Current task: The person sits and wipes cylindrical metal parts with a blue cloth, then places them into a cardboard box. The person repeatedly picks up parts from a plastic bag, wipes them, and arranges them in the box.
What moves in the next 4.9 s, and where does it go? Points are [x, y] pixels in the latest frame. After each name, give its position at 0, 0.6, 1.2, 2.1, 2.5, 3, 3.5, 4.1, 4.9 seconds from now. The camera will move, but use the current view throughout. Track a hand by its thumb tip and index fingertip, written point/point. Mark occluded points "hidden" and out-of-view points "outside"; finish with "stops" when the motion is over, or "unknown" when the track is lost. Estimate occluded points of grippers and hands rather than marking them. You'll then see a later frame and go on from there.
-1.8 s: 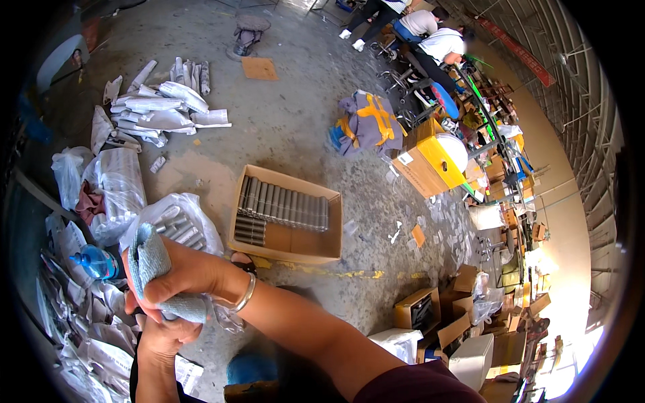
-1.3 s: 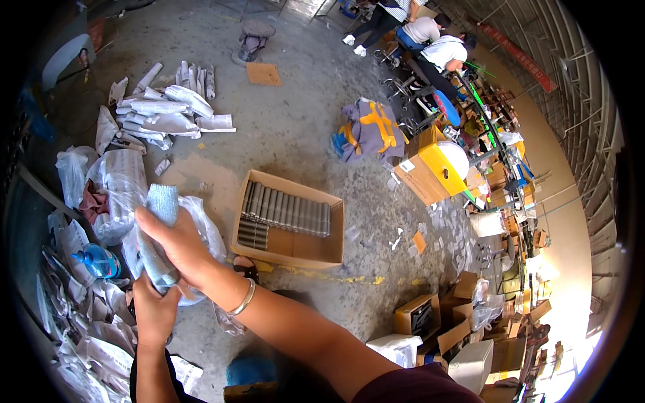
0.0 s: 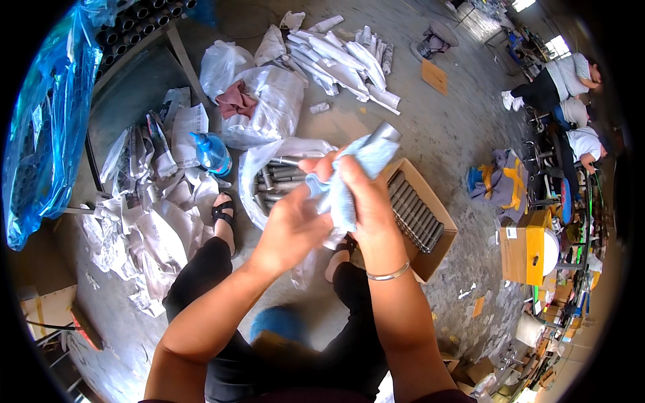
light blue cloth: [350, 179] [322, 186] [295, 229] [310, 217] [332, 196] [352, 182] [350, 180] [345, 173] [342, 171]
silver metal tube: [361, 159] [345, 142] [286, 176] [242, 136] [242, 134] [260, 128] [265, 125] [282, 133] [329, 171]
left hand: [335, 217]/[332, 195] [315, 194]/[309, 190] [279, 175]/[297, 155] [251, 168]/[271, 135] [249, 164]/[266, 135] [271, 181]/[276, 149] [278, 187]/[278, 149] [289, 198]/[288, 163] [308, 220]/[310, 195]
right hand: [343, 161]/[332, 164] [313, 177]/[301, 167] [274, 224]/[275, 210] [297, 212]/[297, 209] [344, 173]/[315, 177] [405, 147]/[341, 138] [401, 145]/[339, 139] [397, 139]/[334, 129] [387, 148]/[338, 127]

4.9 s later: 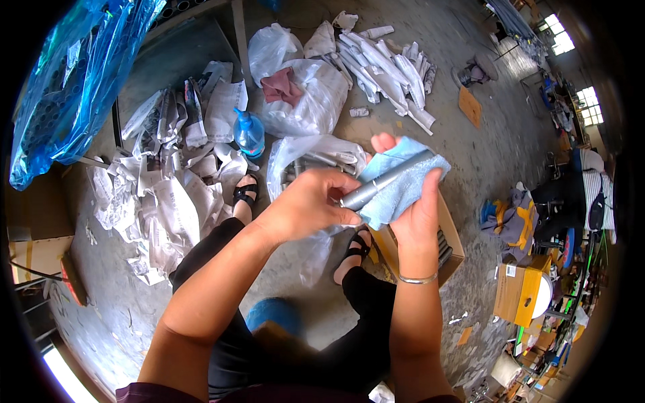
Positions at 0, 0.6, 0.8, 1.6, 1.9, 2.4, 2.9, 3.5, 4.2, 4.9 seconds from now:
light blue cloth: [400, 181] [414, 194] [404, 194] [343, 240] [338, 236] [339, 232] [340, 223] [370, 203] [444, 220] [406, 230]
silver metal tube: [388, 178] [411, 190] [413, 180] [345, 183] [338, 180] [337, 167] [326, 159] [318, 152] [444, 198] [412, 206]
left hand: [357, 221]/[361, 197] [379, 219]/[373, 212] [365, 213]/[363, 193] [339, 156]/[359, 150] [338, 155]/[343, 141] [318, 133]/[346, 134] [327, 148]/[329, 136] [328, 142]/[320, 130] [364, 150]/[359, 143] [381, 202]/[373, 184]
right hand: [447, 170]/[402, 140] [463, 191]/[431, 171] [430, 185]/[402, 166] [341, 221]/[325, 218] [323, 222]/[322, 219] [324, 216]/[324, 213] [324, 207]/[324, 193] [357, 190]/[363, 173] [444, 205]/[443, 203] [408, 215]/[413, 220]

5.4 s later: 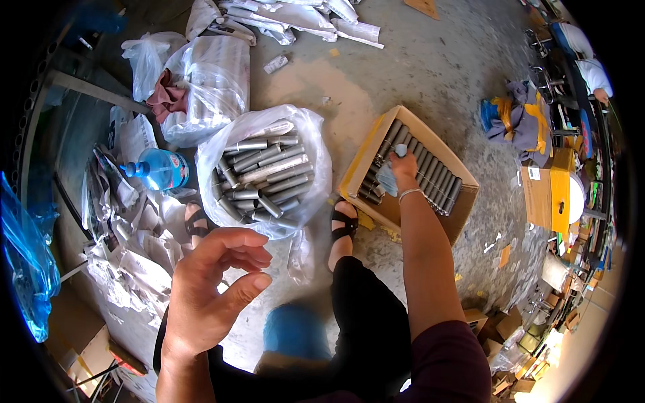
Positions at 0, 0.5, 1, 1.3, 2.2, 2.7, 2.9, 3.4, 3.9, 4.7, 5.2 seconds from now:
light blue cloth: [390, 173] [377, 151] [259, 159] [273, 179] [223, 370] [261, 293] [309, 392] [308, 274] [357, 265] [227, 321] [222, 357]
silver metal tube: hidden hidden [259, 144] [236, 155] [207, 345] [269, 265] [262, 362] [280, 275] [302, 278] [227, 233] [172, 295]
left hand: [270, 282]/[259, 240] [135, 217]/[147, 203] [122, 219]/[132, 206] [163, 241]/[148, 213] [233, 376]/[251, 365] [284, 300]/[265, 281] [282, 397]/[304, 380] [295, 314]/[280, 292] [294, 325]/[273, 304] [260, 302]/[249, 300] [98, 291]/[139, 225]
right hand: [392, 153]/[401, 152] [369, 133]/[377, 125] [265, 154]/[258, 152] [272, 173]/[259, 168] [231, 389]/[177, 294] [241, 211]/[253, 228] [429, 395]/[304, 360] [389, 172]/[311, 190] [448, 149]/[368, 196] [176, 284]/[195, 268] [180, 347]/[204, 315]

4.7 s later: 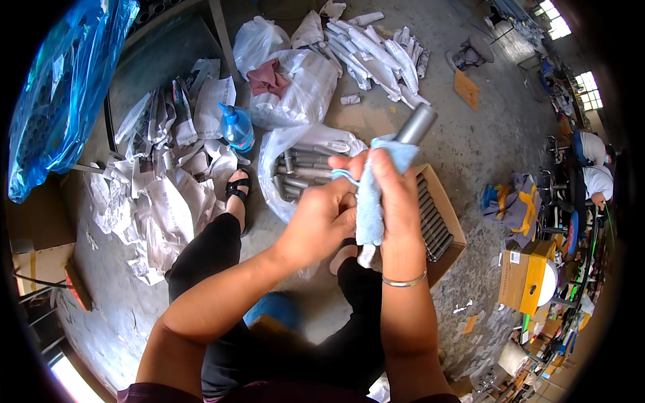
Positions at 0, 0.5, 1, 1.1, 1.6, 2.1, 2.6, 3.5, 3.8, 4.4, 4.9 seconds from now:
light blue cloth: [375, 191] [349, 222] [318, 225] [313, 225] [321, 214] [319, 220] [319, 224] [337, 207] [334, 209] [329, 211] [335, 230]
silver metal tube: [396, 151] [359, 163] [315, 163] [309, 161] [314, 156] [303, 155] [307, 147] [301, 131] [302, 131] [301, 136] [307, 130]
left hand: [363, 211]/[353, 210] [317, 134]/[338, 129] [314, 143]/[320, 128] [312, 140]/[308, 123] [285, 116]/[321, 113] [291, 124]/[293, 110] [306, 134]/[316, 123] [296, 125]/[299, 116] [300, 127]/[302, 118] [306, 131]/[305, 124] [303, 128]/[317, 117]
right hand: [384, 152]/[366, 162] [348, 193]/[338, 199] [293, 207]/[300, 200] [289, 207]/[295, 199] [298, 195]/[310, 185] [296, 203]/[307, 195] [296, 205]/[304, 197] [317, 193]/[334, 171] [319, 185]/[332, 174] [331, 171]/[332, 167] [351, 166]/[324, 176]

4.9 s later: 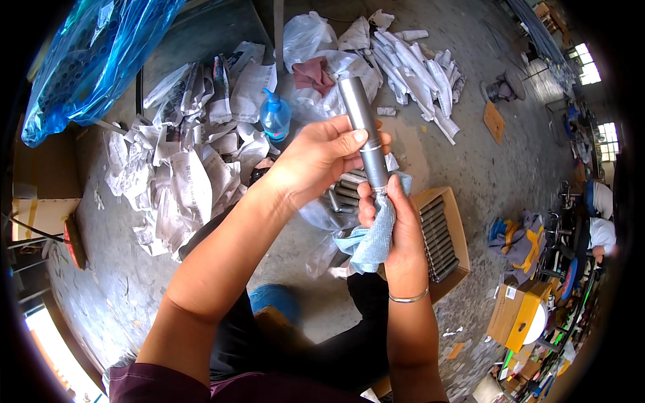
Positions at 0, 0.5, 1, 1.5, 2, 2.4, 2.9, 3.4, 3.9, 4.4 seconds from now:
light blue cloth: [371, 234] [393, 199] [359, 210] [376, 242] [387, 237] [383, 235] [390, 219] [396, 217] [434, 238] [415, 244]
silver metal tube: [365, 134] [359, 139] [368, 143] [374, 149] [394, 148] [391, 149] [400, 155] [403, 163] [445, 215] [428, 224]
left hand: [367, 132]/[376, 124] [374, 139]/[364, 130] [382, 152]/[379, 144] [382, 159]/[394, 150] [391, 194]/[405, 166] [393, 190]/[395, 171] [387, 189]/[385, 160] [377, 197]/[383, 148] [385, 192]/[387, 149] [376, 221]/[386, 181]
right hand: [397, 177]/[368, 181] [415, 180]/[403, 149] [361, 182]/[379, 170] [396, 174]/[362, 202] [388, 181]/[377, 201] [382, 179]/[368, 189] [391, 178]/[391, 166] [400, 177]/[391, 166] [446, 212]/[440, 215] [427, 224]/[433, 230]

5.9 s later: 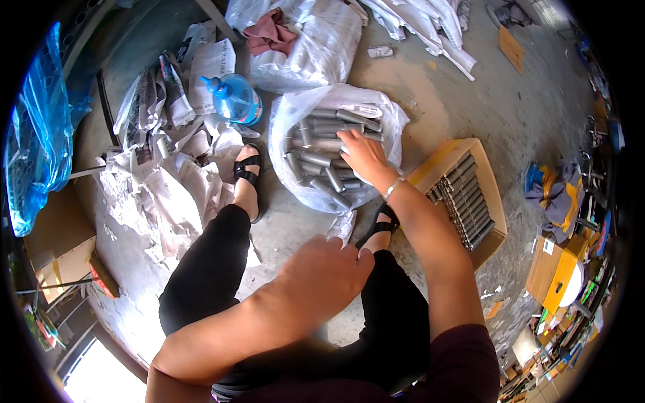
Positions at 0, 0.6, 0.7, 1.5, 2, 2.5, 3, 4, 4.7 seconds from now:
light blue cloth: [355, 166] [374, 175] [374, 183] [415, 202] [438, 172] [444, 375] [425, 311] [494, 399] [398, 253]
silver metal tube: [341, 131] [350, 122] [342, 124] [265, 112] [321, 126] [401, 372] [409, 380] [424, 394] hidden
left hand: [343, 283]/[359, 255] [285, 181]/[280, 154] [292, 181]/[285, 152] [373, 214]/[324, 202] [324, 180]/[298, 148] [379, 379]/[382, 354] [347, 291]/[360, 260] [324, 380]/[359, 346] [373, 265]/[374, 220]
right hand: [347, 151]/[344, 136] [363, 121]/[350, 106] [363, 123]/[347, 105] [517, 175]/[435, 111] [520, 171]/[466, 118] [527, 372]/[481, 336] [458, 246]/[414, 258] outside/[459, 389] [425, 187]/[408, 191]

